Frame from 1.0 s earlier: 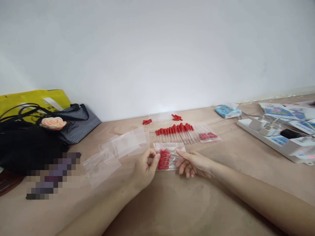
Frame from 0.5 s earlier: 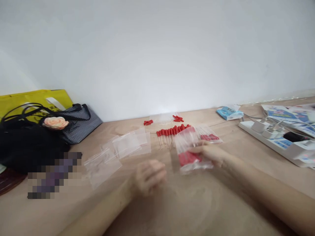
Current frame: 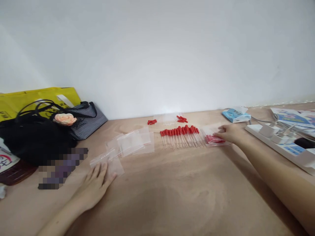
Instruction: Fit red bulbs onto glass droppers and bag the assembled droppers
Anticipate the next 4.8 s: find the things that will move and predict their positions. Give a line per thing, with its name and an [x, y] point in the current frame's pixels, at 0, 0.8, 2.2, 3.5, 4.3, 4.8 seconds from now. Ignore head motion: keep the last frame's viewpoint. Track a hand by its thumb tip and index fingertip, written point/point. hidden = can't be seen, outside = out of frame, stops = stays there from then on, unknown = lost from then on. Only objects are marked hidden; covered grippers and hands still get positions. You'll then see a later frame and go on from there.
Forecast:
clear zip bag of red droppers: [207, 144] [216, 136] stops
clear zip bag: [108, 167] [160, 172] [169, 163] [170, 160] stops
glass dropper with red bulb: hidden [190, 133] [183, 149] [173, 161] stops
glass dropper with red bulb: hidden hidden hidden hidden [183, 135] [193, 143]
left hand: [114, 176]/[107, 165] [159, 184]/[157, 161] [163, 178]/[166, 157] [157, 171]/[163, 162] stops

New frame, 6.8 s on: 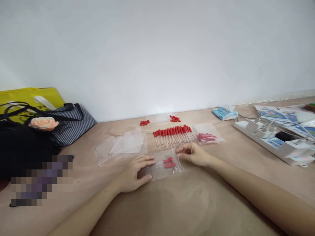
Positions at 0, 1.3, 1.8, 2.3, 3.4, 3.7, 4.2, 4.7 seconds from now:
glass dropper with red bulb: hidden [187, 146] [169, 159] [165, 161] stops
glass dropper with red bulb: hidden hidden hidden [189, 136] [186, 145] [176, 150] [165, 158] [165, 164]
left hand: [152, 177]/[157, 163] [152, 178]/[156, 157] [152, 179]/[155, 156] [153, 179]/[157, 160] stops
right hand: [178, 153]/[177, 153] [193, 136]/[193, 138] [176, 155]/[175, 155] [186, 134]/[186, 133] [194, 133]/[196, 138] [184, 142]/[187, 143] [175, 155]/[176, 153] [174, 159]/[173, 154]

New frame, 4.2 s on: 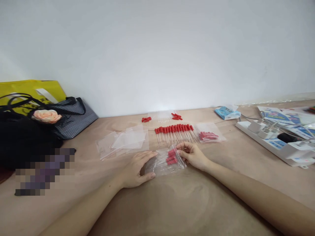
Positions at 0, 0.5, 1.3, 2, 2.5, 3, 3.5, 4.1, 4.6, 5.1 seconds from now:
clear zip bag: [166, 161] [166, 162] [168, 163] [168, 164] [168, 163] [167, 163] [168, 162] [171, 162] [201, 130] [208, 132]
glass dropper with red bulb: [166, 164] [166, 164] [166, 164] [166, 164] [166, 164] [166, 164] [166, 164] [175, 169] hidden hidden
glass dropper with red bulb: [165, 161] [165, 161] [165, 161] [165, 161] [165, 161] [165, 161] [165, 161] [174, 166] hidden hidden
glass dropper with red bulb: [166, 157] [166, 157] [166, 157] [166, 157] [166, 157] [166, 157] [166, 157] [173, 163] hidden hidden
glass dropper with red bulb: [169, 154] [168, 160] [168, 160] [168, 160] [168, 160] [168, 160] [168, 160] [173, 160] hidden hidden
glass dropper with red bulb: hidden hidden [191, 132] [192, 141] [181, 149] [170, 156] [167, 158] [172, 157] hidden hidden
left hand: [154, 174]/[158, 155] [155, 174]/[158, 155] [157, 179]/[161, 161] [157, 179]/[162, 159] [156, 178]/[158, 152] [156, 178]/[159, 153] [157, 177]/[160, 156] [157, 177]/[159, 156] [141, 147]/[138, 141] [136, 146]/[137, 146]
right hand: [176, 152]/[177, 150] [175, 156]/[174, 151] [190, 131]/[189, 129] [192, 137]/[196, 129] [183, 148]/[185, 146] [176, 152]/[176, 156] [179, 149]/[181, 152] [180, 152]/[187, 153] [214, 127]/[220, 131] [216, 132]/[226, 132]

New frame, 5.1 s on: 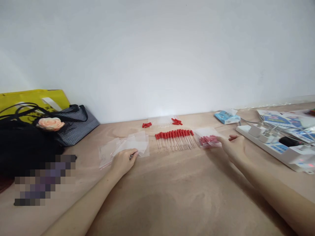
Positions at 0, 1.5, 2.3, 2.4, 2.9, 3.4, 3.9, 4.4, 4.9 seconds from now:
clear zip bag: [132, 147] [158, 170] [164, 167] [165, 168] [164, 170] [170, 166] stops
glass dropper with red bulb: hidden [190, 155] [185, 154] [180, 158] [172, 168] [174, 165] [170, 167] stops
glass dropper with red bulb: hidden hidden hidden hidden hidden hidden [189, 140] [188, 138] [193, 148]
left hand: [137, 152]/[138, 152] [162, 177]/[161, 162] [166, 181]/[164, 161] [164, 180]/[163, 162] [165, 179]/[163, 162] [155, 178]/[159, 162] [155, 180]/[160, 166] [154, 177]/[159, 169] [155, 177]/[159, 166]
right hand: [217, 137]/[227, 137] [189, 152]/[190, 142] [187, 152]/[187, 151] [183, 156]/[183, 154] [177, 169]/[179, 168] [179, 164]/[181, 163] [188, 140]/[187, 141] [185, 129]/[185, 132] [198, 137]/[199, 136]

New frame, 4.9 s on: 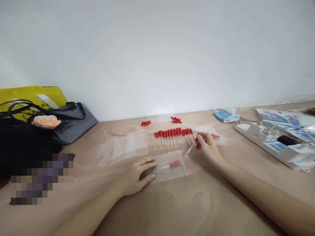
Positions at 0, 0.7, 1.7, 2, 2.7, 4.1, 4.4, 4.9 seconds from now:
glass dropper with red bulb: [192, 146] [183, 150] [169, 166] stops
glass dropper with red bulb: hidden hidden [186, 136] [184, 136] [194, 146] [168, 163] stops
glass dropper with red bulb: hidden hidden hidden hidden hidden [184, 138] [181, 137] [192, 141]
left hand: [154, 176]/[158, 165] [153, 175]/[157, 160] [153, 173]/[159, 163] [153, 174]/[159, 163] [155, 177]/[159, 163] [154, 177]/[152, 172] [154, 178]/[153, 169] [154, 178]/[157, 163]
right hand: [197, 135]/[198, 135] [190, 145]/[192, 144] [185, 134]/[182, 133] [179, 128]/[178, 131] [201, 135]/[201, 137] [184, 138]/[183, 138] [178, 136]/[178, 134] [191, 137]/[195, 127]

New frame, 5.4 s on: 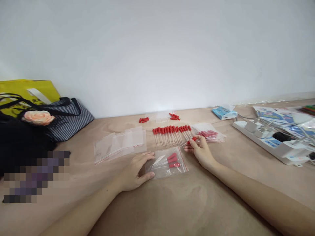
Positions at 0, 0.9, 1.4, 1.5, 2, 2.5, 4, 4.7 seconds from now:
glass dropper with red bulb: [188, 142] [169, 155] [166, 157] stops
glass dropper with red bulb: hidden hidden hidden [182, 135] [179, 135] [178, 137] [188, 146] [173, 153]
right hand: [189, 139]/[195, 137] [175, 153]/[176, 153] [184, 141]/[182, 140] [184, 137]/[182, 136] [180, 134]/[180, 134] [184, 136]/[180, 134] [198, 145]/[188, 146] [178, 151]/[181, 146]

